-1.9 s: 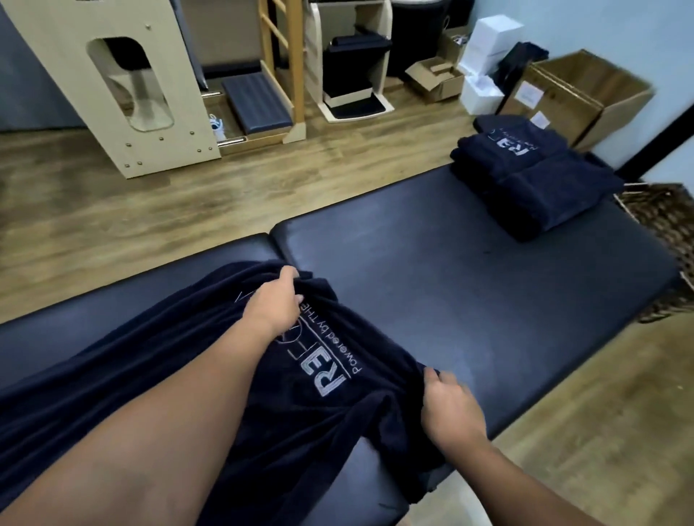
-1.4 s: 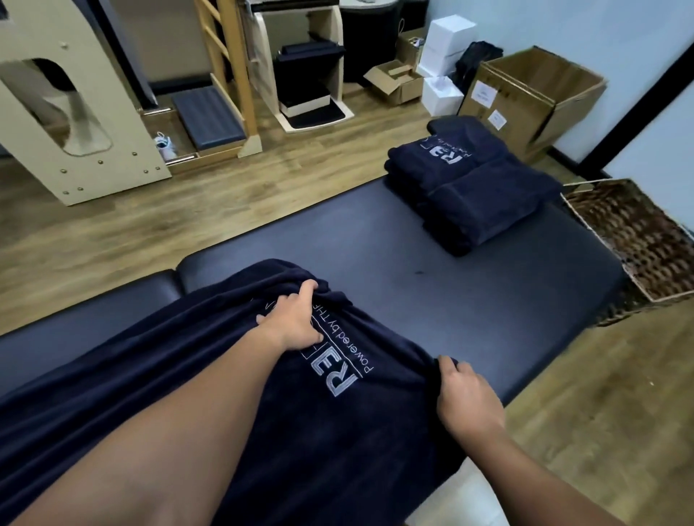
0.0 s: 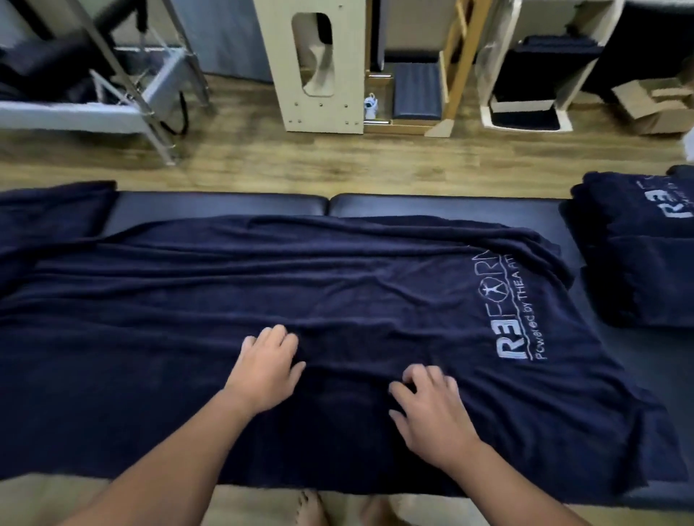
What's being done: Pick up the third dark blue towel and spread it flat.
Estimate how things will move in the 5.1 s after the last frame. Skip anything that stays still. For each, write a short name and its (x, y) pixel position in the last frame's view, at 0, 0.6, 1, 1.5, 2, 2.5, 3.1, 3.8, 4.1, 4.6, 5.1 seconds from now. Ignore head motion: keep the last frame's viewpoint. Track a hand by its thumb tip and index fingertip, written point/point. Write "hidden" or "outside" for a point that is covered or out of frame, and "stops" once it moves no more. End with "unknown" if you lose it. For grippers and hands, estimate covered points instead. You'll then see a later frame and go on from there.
dark blue towel with white logo: (293, 320) (202, 364) (218, 343) (266, 344) (292, 308) (312, 290) (318, 233) (333, 219) (354, 211) (378, 244) (386, 242)
left hand: (303, 370)/(288, 361) (207, 471)/(194, 469) (241, 403)/(234, 400) (285, 298)/(283, 291) (282, 224)/(282, 218) (336, 212)/(330, 173) (405, 277)/(430, 216) (406, 276)/(432, 214) (407, 277)/(436, 216) (463, 336)/(509, 279) (463, 338)/(509, 281)
right hand: (394, 424)/(396, 398) (349, 493)/(351, 484) (344, 442)/(354, 437) (373, 310)/(381, 299) (416, 230)/(416, 221) (415, 199)/(421, 183) (514, 218)/(517, 214) (475, 222)/(487, 207) (575, 293)/(575, 285) (531, 311)/(541, 316) (578, 284)/(580, 284)

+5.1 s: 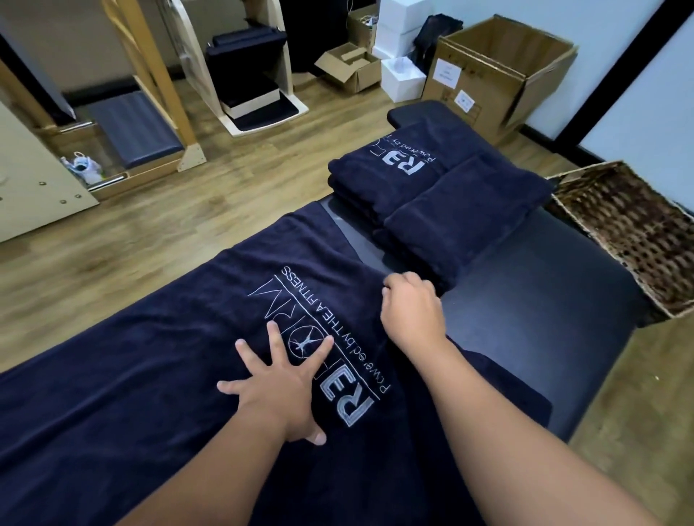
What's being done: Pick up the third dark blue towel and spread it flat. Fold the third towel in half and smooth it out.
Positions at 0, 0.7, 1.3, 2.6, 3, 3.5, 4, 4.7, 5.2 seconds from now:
dark blue towel with white logo: (141, 412) (136, 397) (166, 383) outside outside outside outside outside outside
left hand: (328, 440)/(329, 332) (325, 436)/(328, 329) (328, 437)/(331, 329) outside outside outside outside unknown
right hand: (388, 287)/(390, 282) (361, 234)/(361, 224) (381, 313)/(387, 292) outside outside outside outside outside outside

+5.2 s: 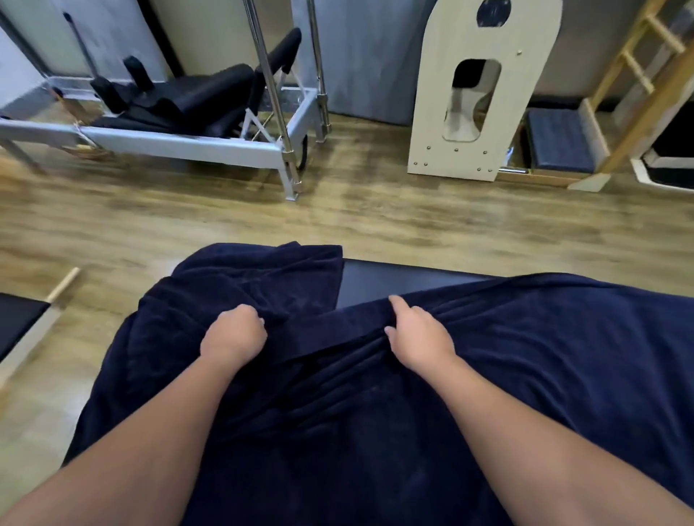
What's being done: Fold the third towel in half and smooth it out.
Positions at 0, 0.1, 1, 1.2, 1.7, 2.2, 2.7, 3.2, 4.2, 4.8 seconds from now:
dark blue towel with white logo: (510, 358) (507, 348) (420, 364) (395, 379) (435, 434) (508, 470) outside outside outside outside
left hand: (259, 319)/(252, 334) (258, 295)/(249, 312) (242, 256)/(239, 274) (242, 272)/(236, 274) (240, 295)/(250, 297) (365, 309)/(355, 255) (617, 394)/(572, 294) outside outside outside
right hand: (388, 324)/(391, 298) (391, 315)/(388, 300) (265, 338)/(271, 317) (152, 406)/(149, 350) (226, 458)/(233, 439) outside outside outside outside outside

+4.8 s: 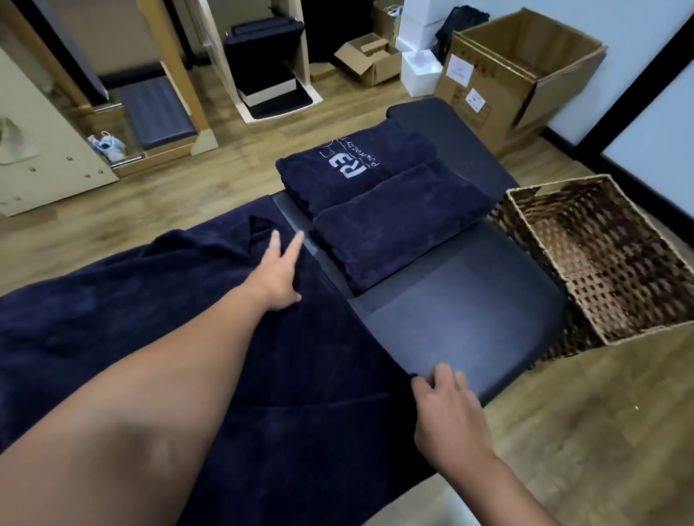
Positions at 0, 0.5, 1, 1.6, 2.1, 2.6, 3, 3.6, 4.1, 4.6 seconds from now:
dark blue towel with white logo: (276, 380) (209, 399) (178, 447) (159, 472) (142, 487) (106, 523) (125, 511) (155, 405) (163, 378) (142, 352)
left hand: (301, 297)/(299, 229) (193, 442)/(195, 406) outside outside outside outside outside (134, 384)/(93, 331) (130, 369)/(99, 315) outside
right hand: (436, 437)/(420, 411) (322, 450)/(332, 377) outside/(239, 475) outside outside/(224, 517) outside outside (229, 324)/(236, 309) (192, 251)/(201, 238) (220, 178)/(230, 179)

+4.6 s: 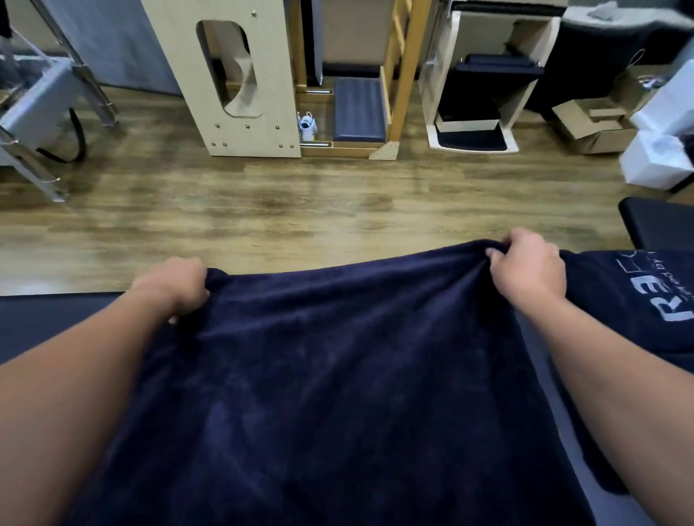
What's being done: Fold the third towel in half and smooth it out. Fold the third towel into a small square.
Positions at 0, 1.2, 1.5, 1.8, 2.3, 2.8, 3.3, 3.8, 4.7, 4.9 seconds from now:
dark blue towel with white logo: (336, 412) (323, 428) (293, 424) (286, 414) (285, 415) (282, 429) (312, 425) (312, 432) (298, 500) outside
left hand: (198, 288)/(189, 295) (238, 305)/(228, 281) (172, 285)/(160, 295) (177, 256)/(162, 245) (156, 266)/(136, 264) (104, 302)/(97, 307) (105, 403)/(105, 413) (23, 413)/(27, 431) outside outside
right hand: (494, 247)/(503, 253) (312, 349)/(316, 292) (272, 395)/(276, 287) (270, 396)/(275, 280) (271, 395)/(273, 280) (271, 395)/(272, 281) (227, 453)/(199, 398) (205, 462)/(174, 404) outside/(332, 510) outside

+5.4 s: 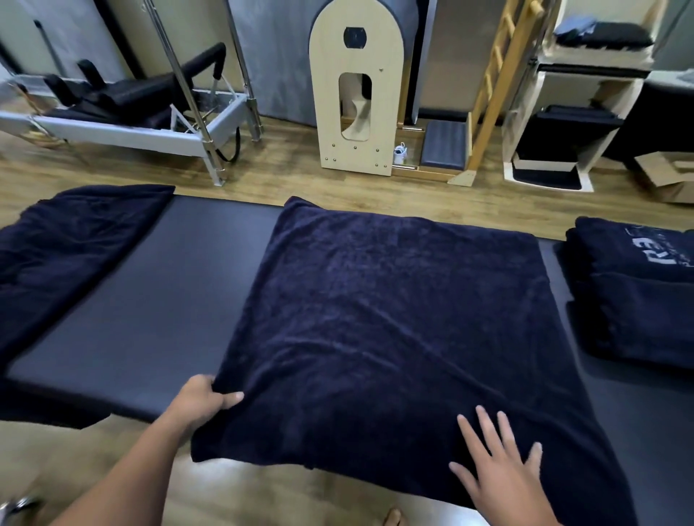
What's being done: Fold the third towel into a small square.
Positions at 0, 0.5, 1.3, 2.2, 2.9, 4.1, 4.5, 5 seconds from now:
dark blue towel with white logo: (407, 331) (391, 344) (388, 330) (405, 259) (396, 276) (389, 342) (384, 329) (386, 325)
left hand: (241, 397)/(236, 393) (185, 445)/(190, 402) (240, 429)/(252, 414) (315, 255)/(320, 241) (302, 319)/(313, 311) (261, 313)/(262, 276) (262, 262)/(256, 264) (286, 269)/(278, 251)
right hand: (453, 450)/(467, 431) (473, 481)/(478, 482) (528, 471)/(521, 468) (484, 277)/(475, 263) (494, 350)/(471, 323) (488, 344)/(483, 307) (502, 295)/(508, 290) (470, 274)/(470, 266)

